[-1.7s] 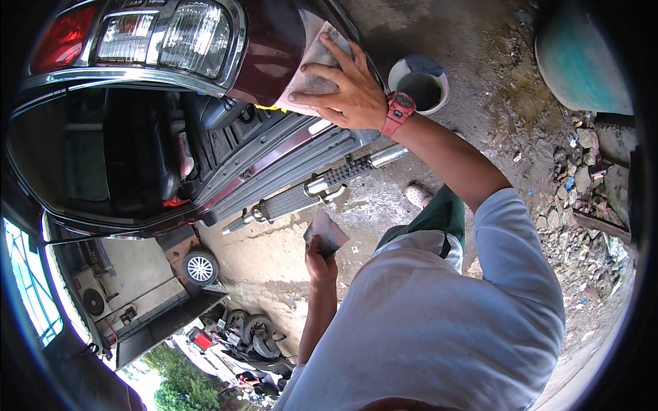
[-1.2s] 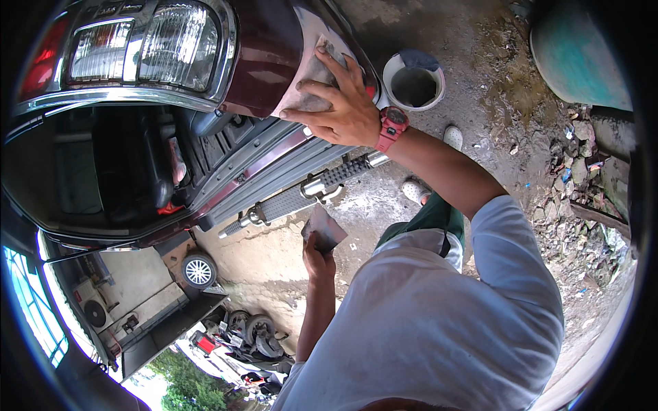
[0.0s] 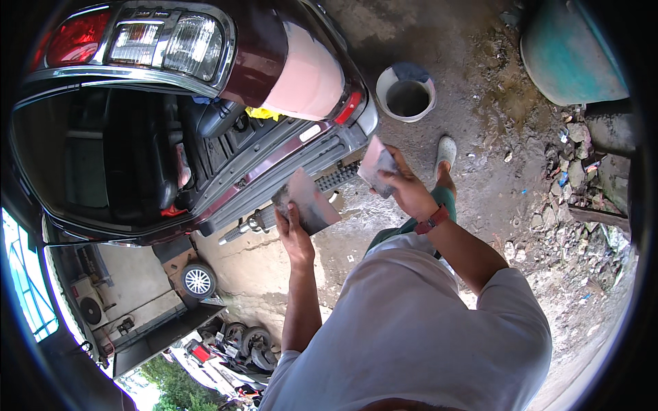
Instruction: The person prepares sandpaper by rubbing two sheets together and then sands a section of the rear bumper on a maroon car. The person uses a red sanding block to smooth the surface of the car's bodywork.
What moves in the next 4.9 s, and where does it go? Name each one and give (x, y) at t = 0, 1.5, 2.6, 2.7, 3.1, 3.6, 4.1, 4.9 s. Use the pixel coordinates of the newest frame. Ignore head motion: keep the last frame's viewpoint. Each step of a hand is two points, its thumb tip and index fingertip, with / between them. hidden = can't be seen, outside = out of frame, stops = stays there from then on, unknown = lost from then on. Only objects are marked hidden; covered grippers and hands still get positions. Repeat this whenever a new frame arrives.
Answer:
small flat metal filler spreader: (378, 166) (312, 57) (325, 61) (328, 61) (339, 49) (313, 50) (322, 58) (330, 44)
wide metal plate with pink filler: (305, 202) (328, 217) (326, 213) (326, 212) (328, 209) (330, 215) (324, 212) (331, 213)
left hand: (290, 204)/(286, 193) (315, 221)/(318, 212) unknown
right hand: (372, 181)/(367, 149) (320, 96)/(300, 93) (334, 93)/(318, 91) (335, 93)/(320, 91) (346, 82)/(326, 79) (324, 82)/(302, 82) (328, 94)/(308, 89) (338, 67)/(318, 55)

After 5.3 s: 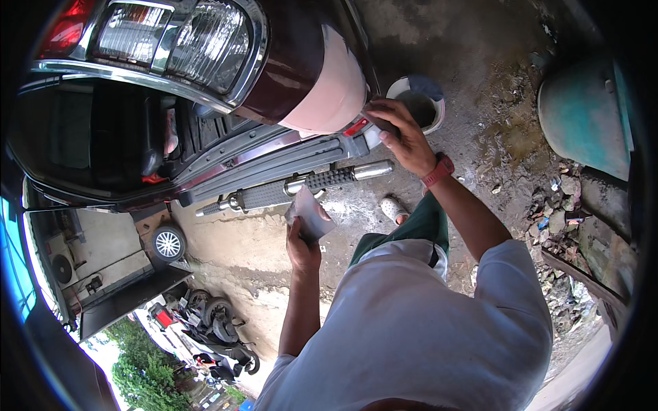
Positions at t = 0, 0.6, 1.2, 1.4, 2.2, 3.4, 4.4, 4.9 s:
small flat metal filler spreader: (381, 120) (346, 229) (374, 186) (342, 172) (290, 140) (302, 145) (342, 206) (354, 194)
wide metal plate with pink filler: (309, 214) (286, 212) (289, 226) (290, 241) (288, 250) (289, 245) (307, 198) (289, 179)
left hand: (295, 219)/(299, 208) (273, 217)/(271, 201) (276, 232)/(285, 216) (278, 243)/(286, 230) (279, 251)/(286, 244) (279, 245)/(286, 236) (291, 199)/(291, 180) (273, 190)/(262, 175)
right hand: (385, 129)/(377, 106) (353, 245)/(317, 249) (388, 178)/(370, 164) (357, 161)/(351, 146) (264, 140)/(291, 121) (285, 151)/(304, 134) (358, 225)/(329, 218) (366, 208)/(334, 206)

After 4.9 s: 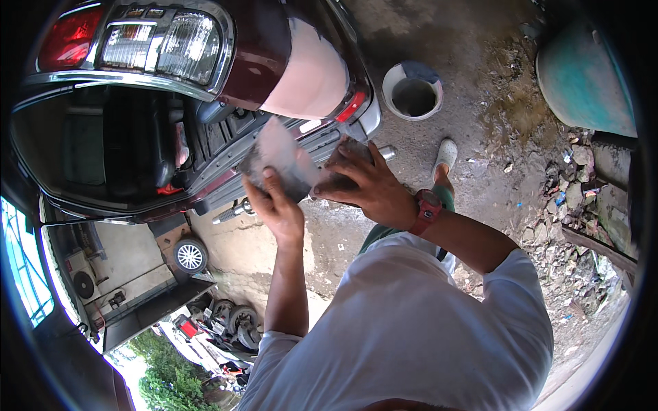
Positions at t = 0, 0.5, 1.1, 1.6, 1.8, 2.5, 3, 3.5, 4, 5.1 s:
small flat metal filler spreader: (343, 170) (338, 66) (324, 53) (319, 57) (331, 70) (340, 185) (350, 170) (347, 70) (334, 52) (330, 72)
wide metal plate with pink filler: (280, 162) (330, 214) (330, 221) (329, 221) (328, 218) (300, 176) (285, 160) (156, 72) (143, 75) (129, 95)
left hand: (264, 173)/(255, 161) (316, 217)/(321, 208) (317, 224)/(321, 216) (317, 224)/(321, 217) (317, 221)/(320, 214) (285, 182)/(283, 173) (268, 168)/(263, 157) (125, 77)/(137, 59) (114, 80)/(124, 64) (105, 91)/(131, 80)
right hand: (358, 184)/(324, 183) (349, 88)/(316, 87) (329, 78)/(305, 86) (321, 81)/(299, 89) (332, 93)/(314, 100) (349, 195)/(327, 174) (364, 185)/(330, 184) (347, 88)/(330, 70) (337, 86)/(313, 86) (328, 104)/(313, 100)

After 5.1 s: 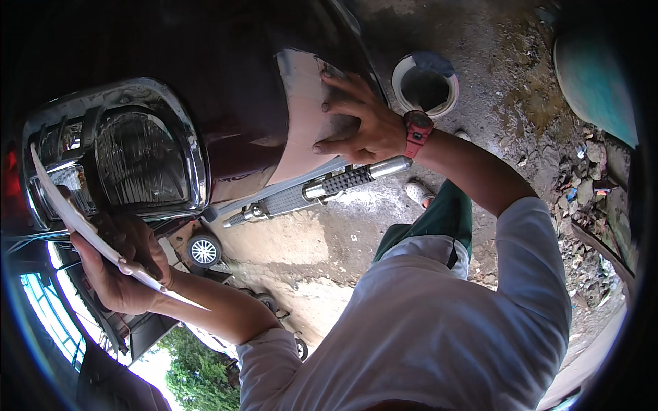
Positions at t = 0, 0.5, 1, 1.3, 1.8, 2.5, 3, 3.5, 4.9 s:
small flat metal filler spreader: (341, 109) (330, 89) (316, 99) (328, 99) (346, 109) (421, 169) (358, 260) (410, 207) (321, 112)
wide metal plate with pink filler: (103, 241) (102, 220) (93, 250) (82, 260) (93, 278) (222, 231) (300, 244) (304, 248) (313, 252)
left hand: (75, 245)/(96, 230) (78, 237)/(80, 190) (77, 252)/(65, 185) (95, 262)/(59, 207) (79, 265)/(62, 218) (192, 247)/(177, 198) (286, 251)/(281, 235) (289, 254)/(284, 234) (299, 260)/(300, 246)
right hand: (341, 148)/(323, 155) (343, 131)/(314, 142) (332, 143)/(303, 157) (337, 149)/(312, 157) (351, 155)/(330, 157) (408, 191)/(416, 152) (359, 280)/(332, 283) (408, 218)/(402, 192) (319, 138)/(287, 157)

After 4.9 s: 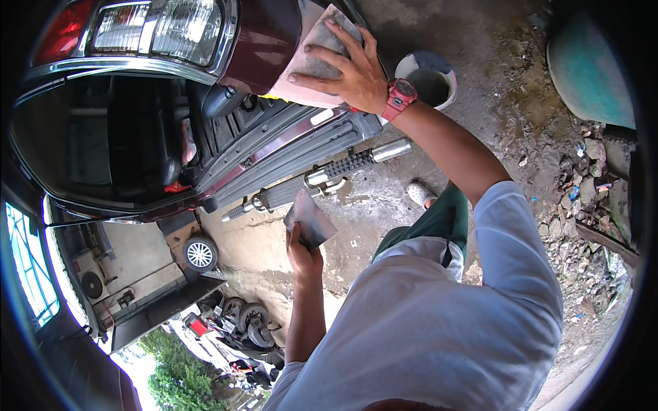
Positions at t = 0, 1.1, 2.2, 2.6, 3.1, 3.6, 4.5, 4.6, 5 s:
small flat metal filler spreader: (327, 51) (319, 58) (318, 64) (327, 69) (336, 73) (344, 75) (397, 142) (386, 159) (353, 200)
wide metal plate with pink filler: (311, 219) (309, 221) (312, 207) (308, 207) (310, 211) (310, 213) (305, 200) (312, 194) (295, 195)
left hand: (295, 225)/(297, 213) (296, 226)/(297, 214) (297, 209)/(301, 200) (295, 208)/(299, 202) (296, 213)/(298, 203) (296, 215)/(299, 206) (290, 201)/(291, 191) (297, 194)/(296, 185) (280, 199)/(277, 185)
right hand: (324, 78)/(295, 85) (311, 96)/(292, 90) (310, 103)/(289, 97) (322, 103)/(301, 100) (330, 106)/(310, 101) (338, 105)/(318, 102) (391, 149)/(394, 121) (379, 171)/(377, 141) (357, 222)/(331, 223)

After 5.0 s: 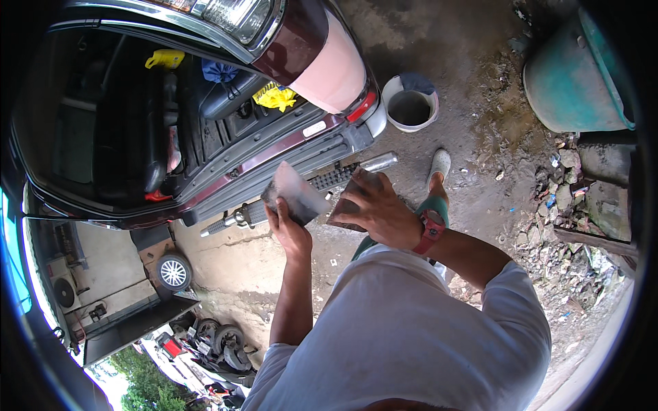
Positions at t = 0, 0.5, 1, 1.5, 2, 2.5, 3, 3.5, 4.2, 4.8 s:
small flat metal filler spreader: (356, 197) (388, 141) (366, 69) (337, 109) (354, 107) (356, 91) (349, 119) (387, 175) (368, 134) (291, 204)
wide metal plate with pink filler: (294, 195) (309, 205) (310, 224) (305, 227) (304, 218) (305, 224) (307, 221) (333, 170) (351, 179) (290, 227)
left hand: (280, 197)/(276, 186) (297, 206)/(301, 192) (297, 224)/(305, 213) (293, 229)/(299, 220) (290, 218)/(296, 209) (292, 225)/(299, 216) (293, 222)/(299, 213) (320, 168)/(313, 160) (336, 184)/(342, 170) (281, 233)/(286, 215)
right hand: (358, 219)/(334, 219) (385, 146)/(379, 129) (359, 68)/(357, 57) (323, 124)/(330, 103) (345, 123)/(348, 102) (348, 98)/(352, 78) (339, 140)/(339, 119) (390, 191)/(372, 186) (374, 146)/(374, 119) (335, 113)/(306, 86)

